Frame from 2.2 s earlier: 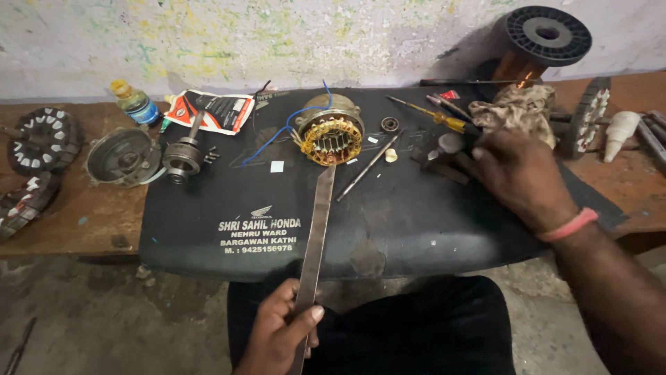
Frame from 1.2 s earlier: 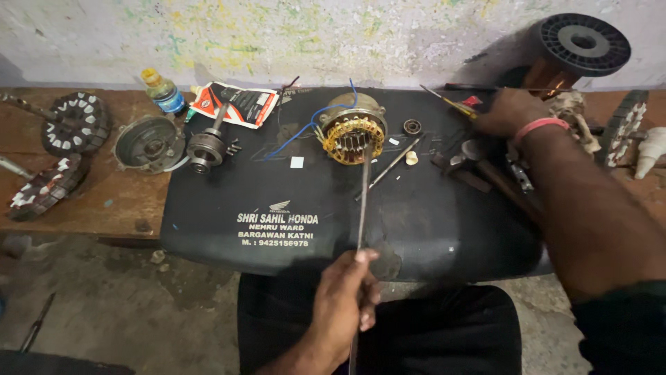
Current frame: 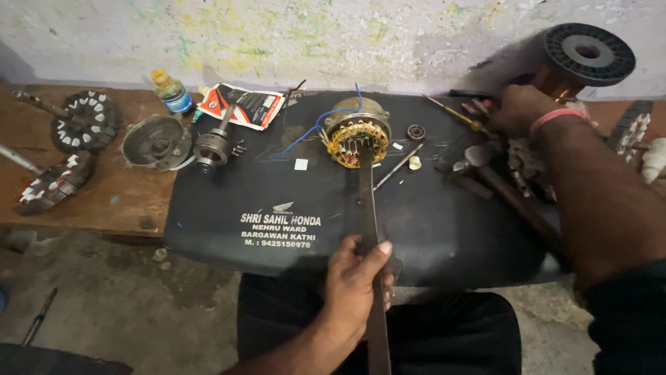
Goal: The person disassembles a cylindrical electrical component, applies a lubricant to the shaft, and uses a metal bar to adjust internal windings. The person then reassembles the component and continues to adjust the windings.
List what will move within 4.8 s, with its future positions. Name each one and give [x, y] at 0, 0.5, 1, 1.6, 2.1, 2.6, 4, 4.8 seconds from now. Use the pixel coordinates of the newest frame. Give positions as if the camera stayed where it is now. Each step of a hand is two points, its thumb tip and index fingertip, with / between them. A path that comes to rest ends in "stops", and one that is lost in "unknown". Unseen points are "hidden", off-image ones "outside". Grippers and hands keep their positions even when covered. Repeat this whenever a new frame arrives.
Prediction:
long flat metal bar: [371, 250] [374, 250] [376, 248] [374, 253] [377, 255] [380, 253] [371, 253] [384, 260]
short round steel rod: hidden [526, 63] [413, 150] [389, 159] [397, 155] [402, 156] [417, 161] [423, 146]
stained beige rag: [541, 146] [556, 151] stops
left hand: [387, 244]/[382, 243] [382, 231]/[387, 231] [376, 228]/[393, 227] [371, 230]/[393, 230] [380, 232]/[399, 228] [386, 235]/[395, 232] [372, 231]/[386, 234] [392, 250]/[396, 255]
right hand: [481, 111]/[505, 113] [554, 37]/[551, 27] [422, 168]/[418, 163] [393, 179]/[393, 171] [407, 166]/[404, 162] [411, 165]/[411, 163] [401, 173]/[411, 171] [405, 151]/[408, 149]

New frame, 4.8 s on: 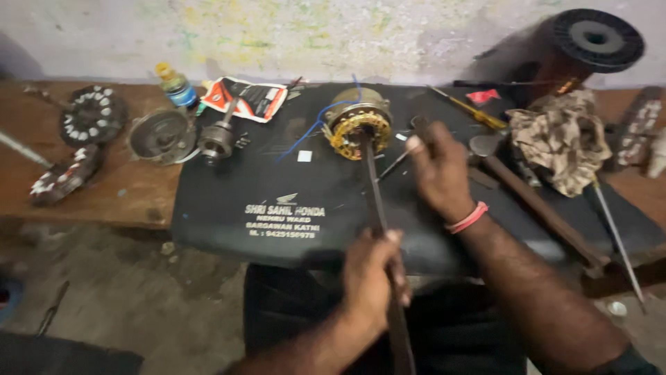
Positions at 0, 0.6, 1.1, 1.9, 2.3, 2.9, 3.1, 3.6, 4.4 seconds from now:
long flat metal bar: [386, 248] [365, 59] [338, 80] [321, 84] [316, 85] [341, 252] [354, 232] [372, 214] [370, 223]
motor stator with copper windings: [358, 125] [364, 133] [352, 124] [351, 114] stops
short round steel rod: [423, 135] [413, 111] [419, 112] [399, 113] [399, 115] [390, 115] [390, 116] [409, 112] [376, 150]
left hand: [394, 238]/[398, 244] [379, 72]/[365, 73] [359, 93]/[330, 88] [326, 95]/[325, 111] [321, 94]/[309, 98] [346, 251]/[353, 261] [369, 230]/[365, 235] [373, 196]/[381, 209] [370, 199]/[385, 213]
right hand: [406, 142]/[409, 140] [395, 113]/[395, 127] [394, 118]/[383, 120] [386, 116]/[383, 98] [385, 120]/[381, 89] [386, 125]/[377, 89] [389, 126]/[379, 88] [397, 126]/[410, 120] [385, 156]/[375, 133]

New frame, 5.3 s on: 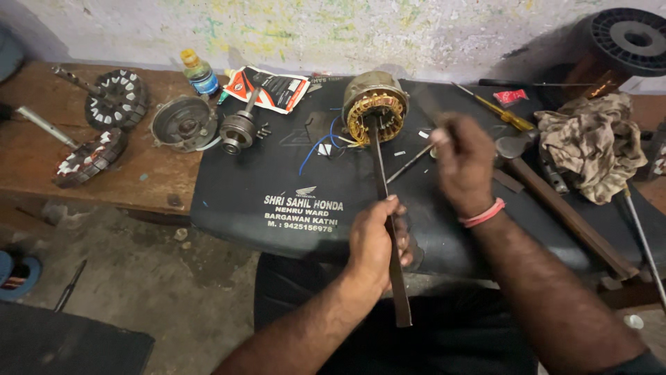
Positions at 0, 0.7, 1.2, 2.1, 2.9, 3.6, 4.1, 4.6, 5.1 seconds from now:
long flat metal bar: [388, 217] [422, 241] [452, 204] [438, 206] [436, 196] [429, 212] [402, 237] [407, 225] [406, 223]
motor stator with copper windings: [376, 108] [376, 108] [376, 108] [381, 111] [400, 118] [412, 115] stops
short round steel rod: [435, 117] [452, 121] [487, 111] [472, 117] [487, 118] [471, 130] [467, 143] [459, 146] [437, 161]
left hand: [390, 199]/[399, 211] [427, 224]/[425, 234] [368, 121]/[351, 104] [401, 86]/[372, 78] [440, 112]/[433, 92] [449, 217]/[445, 202] [405, 204]/[415, 213] [405, 187]/[417, 200] [399, 186]/[415, 199]
right hand: [438, 129]/[438, 123] [433, 136]/[436, 145] [455, 137]/[465, 132] [445, 142]/[456, 138] [457, 136]/[468, 134] [446, 144]/[455, 139] [458, 149]/[455, 135] [452, 162]/[448, 151] [441, 181]/[439, 166]

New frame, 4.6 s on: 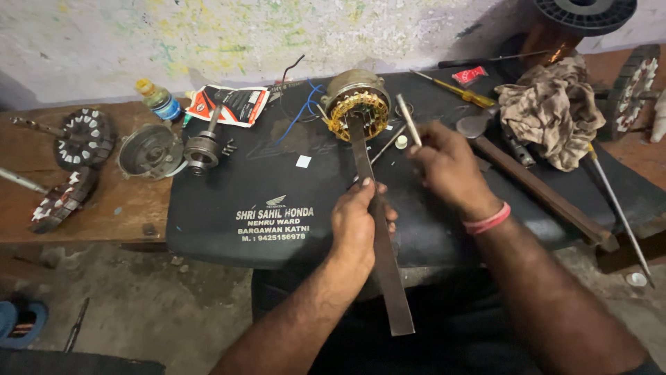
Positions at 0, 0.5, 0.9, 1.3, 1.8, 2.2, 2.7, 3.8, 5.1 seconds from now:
long flat metal bar: [376, 217] [374, 214] [375, 210] [382, 211] [388, 211] [392, 214] [418, 237] [418, 179] [406, 182]
motor stator with copper windings: [356, 106] [356, 106] [356, 106] [356, 106] [356, 106] [356, 106] [356, 106] [372, 106] [337, 105]
short round steel rod: [413, 130] [394, 148] [394, 144] [385, 153] [413, 122] [439, 108] [442, 124] [435, 87] [424, 92]
left hand: [367, 180]/[382, 190] [361, 179]/[379, 190] [361, 177]/[380, 188] [366, 176]/[385, 186] [369, 175]/[387, 185] [372, 177]/[389, 187] [403, 196]/[419, 206] [344, 98]/[349, 86] [341, 73]/[342, 62]
right hand: [409, 148]/[405, 137] [401, 168]/[397, 154] [400, 163]/[398, 150] [394, 170]/[388, 157] [416, 146]/[414, 131] [439, 131]/[440, 120] [430, 139]/[420, 135] [412, 109]/[407, 99] [406, 111]/[402, 113]

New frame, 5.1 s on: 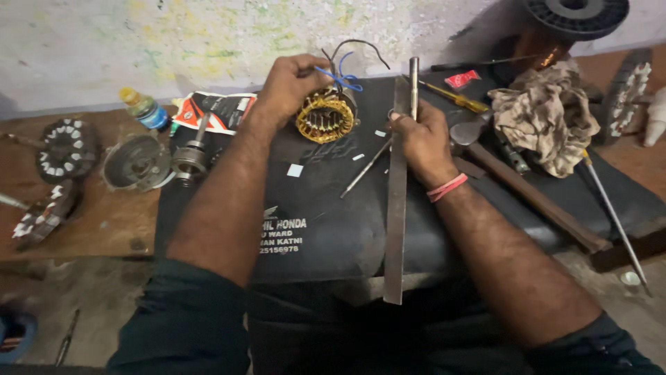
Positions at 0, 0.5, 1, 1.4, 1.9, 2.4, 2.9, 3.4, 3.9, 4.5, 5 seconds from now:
long flat metal bar: [398, 187] [396, 196] [387, 199] [334, 245] [323, 216] [328, 211] [331, 211] [339, 213] [343, 209] stops
short round steel rod: [414, 96] [406, 102] [396, 116] [398, 117] [396, 116] [349, 158] [380, 122] [371, 138] [369, 145] [395, 99] [361, 123]
left hand: [330, 77]/[331, 66] [309, 66]/[301, 59] [400, 216]/[373, 190] [347, 229]/[349, 230] [337, 187]/[333, 196] [332, 178]/[334, 192] [333, 181]/[332, 193] [344, 181]/[347, 189] [342, 176]/[354, 183] [340, 175]/[352, 183] [337, 178]/[353, 187]
right hand: [396, 115]/[393, 117] [392, 118]/[386, 121] [384, 118]/[378, 120] [392, 109]/[387, 131] [393, 125]/[384, 127] [357, 178]/[352, 145] [374, 151]/[376, 129] [374, 157]/[378, 137] [372, 163]/[374, 143] [379, 141]/[382, 116] [360, 154]/[355, 132]

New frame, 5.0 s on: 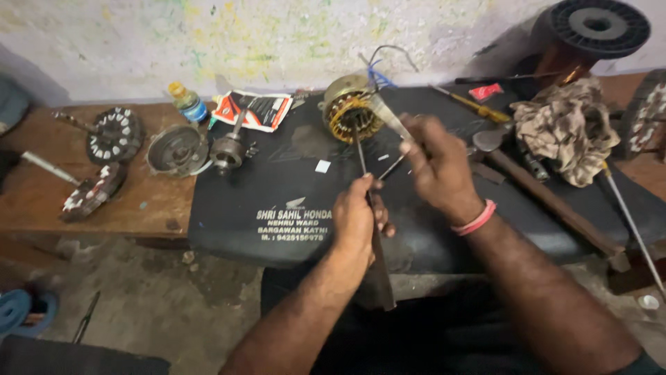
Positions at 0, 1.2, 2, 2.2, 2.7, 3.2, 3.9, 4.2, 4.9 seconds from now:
long flat metal bar: [370, 208] [427, 208] [427, 201] [428, 199] [426, 195] [423, 197] stops
motor stator with copper windings: [352, 109] [352, 109] [344, 111] [334, 110] [337, 108] [329, 110] [335, 107] [362, 108] [360, 107]
short round steel rod: [395, 125] [457, 124] [451, 124] stops
left hand: [366, 176]/[380, 187] [339, 85]/[329, 77] [325, 82]/[332, 82] [306, 89]/[315, 83] [297, 76]/[315, 90] [305, 76]/[313, 76] [313, 78]/[320, 83] [351, 82]/[353, 78] [309, 107]/[306, 104]
right hand: [392, 154]/[388, 134] [431, 141]/[433, 137] [426, 141]/[426, 133] [427, 141]/[427, 133] [424, 140]/[425, 132] stops

